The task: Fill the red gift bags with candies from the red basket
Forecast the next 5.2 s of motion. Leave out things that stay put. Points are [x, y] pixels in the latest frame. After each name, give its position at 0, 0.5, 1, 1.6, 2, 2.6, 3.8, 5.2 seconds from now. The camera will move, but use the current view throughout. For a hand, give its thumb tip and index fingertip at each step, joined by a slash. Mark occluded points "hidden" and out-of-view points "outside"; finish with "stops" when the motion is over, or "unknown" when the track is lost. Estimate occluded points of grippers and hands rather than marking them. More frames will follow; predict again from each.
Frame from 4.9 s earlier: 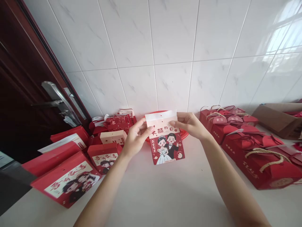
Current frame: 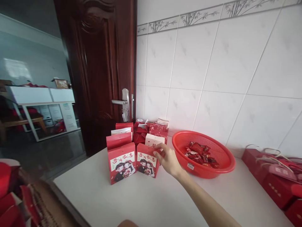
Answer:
red gift bag with cartoon couple: [147, 161] [177, 173] [192, 189] [197, 195] [198, 194] stops
right hand: [155, 153]/[154, 150] [187, 163]/[184, 166] [206, 180]/[203, 173] [202, 179]/[201, 168] [210, 191]/[206, 184] [216, 140]/[217, 143] [218, 143]/[216, 142] [213, 141]/[213, 143]

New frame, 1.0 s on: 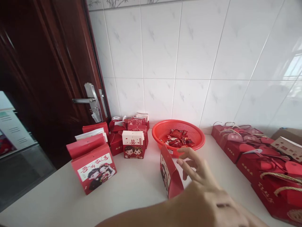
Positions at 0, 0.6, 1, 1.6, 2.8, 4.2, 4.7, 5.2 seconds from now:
red gift bag with cartoon couple: [171, 173] [176, 176] [177, 174] stops
left hand: [230, 217]/[239, 219] [178, 153]/[181, 147] [186, 155]/[188, 148] [171, 151]/[173, 145] [180, 132]/[178, 136] [179, 130]/[181, 130] [177, 148]/[177, 143] [181, 151]/[180, 148]
right hand: [180, 162]/[177, 157] [178, 162]/[178, 152] [184, 170]/[182, 165] [190, 125]/[190, 127] [191, 126]/[190, 126] [187, 126]/[188, 127] stops

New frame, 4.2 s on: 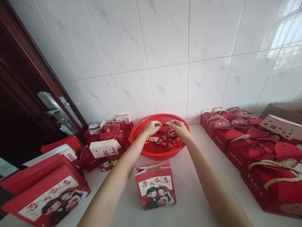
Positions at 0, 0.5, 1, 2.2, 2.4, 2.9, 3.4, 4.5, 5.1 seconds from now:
left hand: [162, 130]/[164, 129] [161, 149]/[162, 143] [165, 153]/[165, 150] unknown

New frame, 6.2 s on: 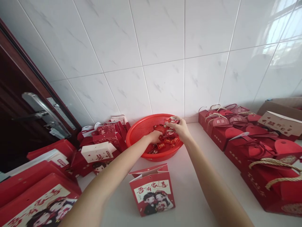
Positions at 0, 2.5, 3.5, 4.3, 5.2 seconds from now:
left hand: [159, 143]/[161, 142] [153, 134]/[151, 134] [165, 143]/[169, 143] [165, 135]/[168, 132] [155, 128]/[158, 126]

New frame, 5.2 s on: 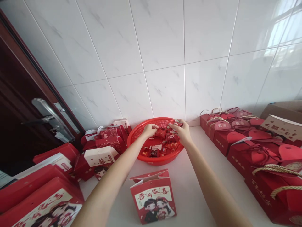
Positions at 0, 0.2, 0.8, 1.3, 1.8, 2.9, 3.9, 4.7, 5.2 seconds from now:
red gift bag with cartoon couple: [154, 197] [154, 197] [154, 197] [154, 197] [154, 197] [154, 197] [156, 198] [163, 190] [163, 179]
handful of red wrapped candies: [176, 125] [176, 124] [175, 124] [174, 125] [174, 125] [167, 133] [168, 162] [168, 152] [170, 167]
right hand: [169, 124]/[173, 122] [169, 124]/[173, 122] [168, 124]/[172, 121] [167, 124]/[171, 122] [167, 124]/[170, 122] [160, 136]/[163, 128] [165, 177]/[156, 166] [164, 160]/[159, 151] [170, 179]/[151, 163]

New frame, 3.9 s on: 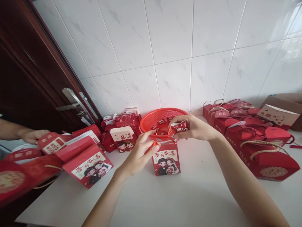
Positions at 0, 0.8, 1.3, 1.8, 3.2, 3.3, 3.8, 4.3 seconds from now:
red gift bag with cartoon couple: [166, 159] [170, 157] [171, 149] [165, 154] [179, 158] stops
handful of red wrapped candies: [177, 129] [176, 125] [177, 137] [179, 144] [182, 128] [183, 129] [181, 133] [184, 127]
left hand: [158, 145]/[159, 153] [168, 133]/[164, 142] [164, 129]/[161, 137] [163, 129]/[157, 139] [181, 154]/[179, 140] [181, 156]/[181, 138] [180, 157]/[182, 134] [179, 158]/[182, 137]
right hand: [175, 137]/[169, 132] [173, 130]/[170, 125] [177, 144]/[163, 134] [180, 150]/[165, 143] [177, 135]/[174, 130] [178, 137]/[174, 132] [178, 140]/[173, 134] [177, 136]/[175, 131]

